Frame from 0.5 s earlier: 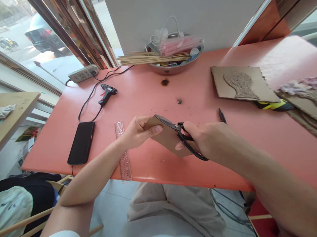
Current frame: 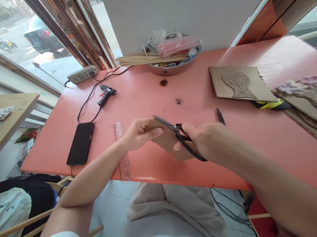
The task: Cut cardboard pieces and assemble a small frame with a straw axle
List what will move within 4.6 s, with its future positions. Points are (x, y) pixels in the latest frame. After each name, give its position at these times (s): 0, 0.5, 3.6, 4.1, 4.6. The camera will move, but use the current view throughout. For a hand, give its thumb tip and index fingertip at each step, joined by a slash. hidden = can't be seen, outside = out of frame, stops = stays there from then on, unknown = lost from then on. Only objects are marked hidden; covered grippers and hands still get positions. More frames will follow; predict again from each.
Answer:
black scissors: (181, 132) (181, 131) hidden (253, 132) (253, 132)
black marker pen: (221, 118) (221, 118) (213, 135) (225, 208) (199, 157)
clear plastic ruler: (123, 154) (123, 154) (120, 150) (142, 154) (171, 158)
left hand: (168, 130)/(169, 133) (169, 129)/(170, 133) (138, 180)/(135, 160) (126, 190)/(140, 190) (133, 167)/(146, 161)
right hand: (169, 138)/(183, 137) (168, 137)/(182, 136) (216, 130)/(214, 133) (214, 182)/(210, 177) (192, 153)/(201, 156)

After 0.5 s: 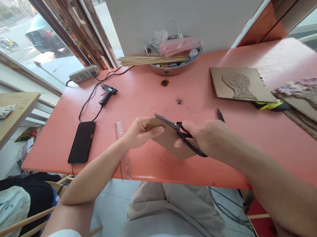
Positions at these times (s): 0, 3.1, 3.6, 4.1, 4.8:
black scissors: (181, 130) hidden (252, 132) stops
black marker pen: (221, 117) (214, 135) (226, 203) (201, 155) (187, 141)
clear plastic ruler: (124, 153) (119, 150) (141, 155) (168, 161) (165, 142)
left hand: (170, 128)/(171, 133) (138, 179)/(136, 159) (127, 188)/(141, 188) (134, 166)/(147, 159) (170, 179)/(166, 150)
right hand: (168, 136)/(182, 136) (216, 130)/(214, 133) (215, 180)/(210, 176) (192, 152)/(202, 155) (187, 141)/(186, 144)

